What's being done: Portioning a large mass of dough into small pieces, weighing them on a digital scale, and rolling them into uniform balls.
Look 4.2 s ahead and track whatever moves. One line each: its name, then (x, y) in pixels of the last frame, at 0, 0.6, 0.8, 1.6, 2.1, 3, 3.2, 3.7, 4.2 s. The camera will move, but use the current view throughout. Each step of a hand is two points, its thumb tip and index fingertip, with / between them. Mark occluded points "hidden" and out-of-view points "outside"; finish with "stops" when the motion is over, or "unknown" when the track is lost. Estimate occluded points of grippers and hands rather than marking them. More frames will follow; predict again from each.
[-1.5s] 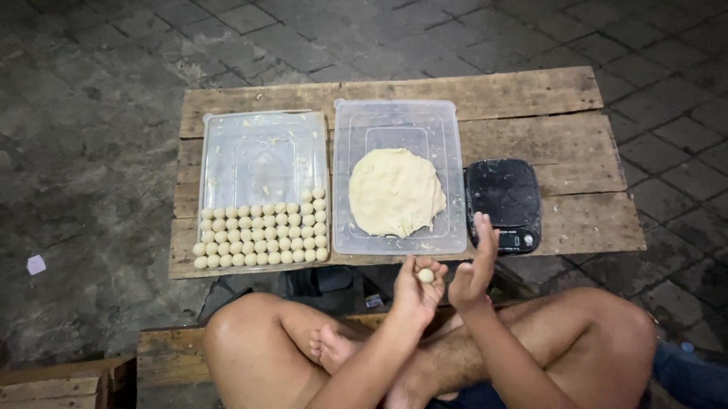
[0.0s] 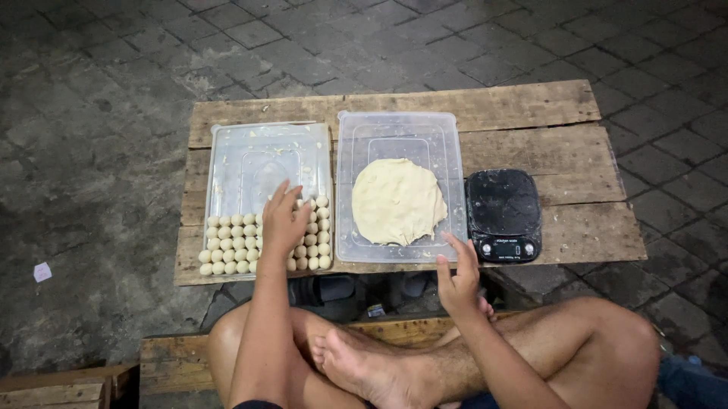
small piece of dough: hidden hidden hidden hidden hidden (396, 246) (417, 251) (507, 206) (432, 237)
left hand: (307, 206)/(302, 190) (340, 219)/(333, 223) (370, 265)/(362, 255) (372, 269)/(377, 256) (391, 267)/(390, 221) (397, 269)/(390, 209) (399, 268)/(391, 208) (400, 267)/(391, 207) (419, 244)/(408, 215)
right hand: (439, 256)/(447, 235) (429, 256)/(435, 241) (420, 259)/(427, 245) (396, 235)/(396, 230) (399, 235)/(400, 234) (403, 258)/(400, 251) (419, 253)/(413, 246) (515, 213)/(509, 204) (447, 241)/(443, 234)

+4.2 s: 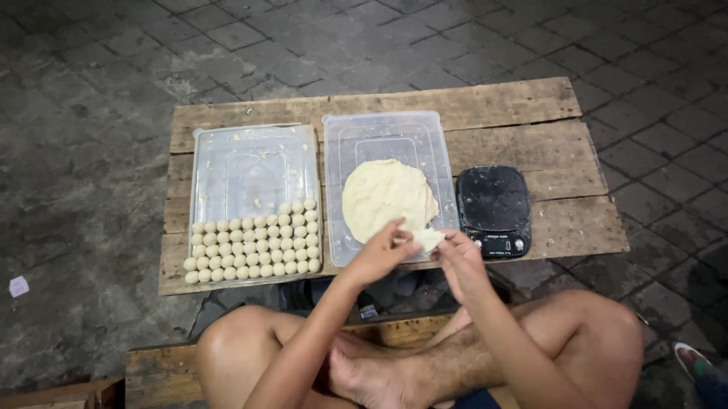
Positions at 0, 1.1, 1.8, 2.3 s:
small piece of dough: (428, 239) (406, 243) (402, 247) (362, 224)
left hand: (416, 246)/(403, 217) (408, 253)/(408, 244) (402, 244)/(400, 242) (369, 220)/(372, 222)
right hand: (443, 242)/(439, 235) (415, 250)/(419, 234) (417, 254)/(416, 249) (416, 215)/(414, 214)

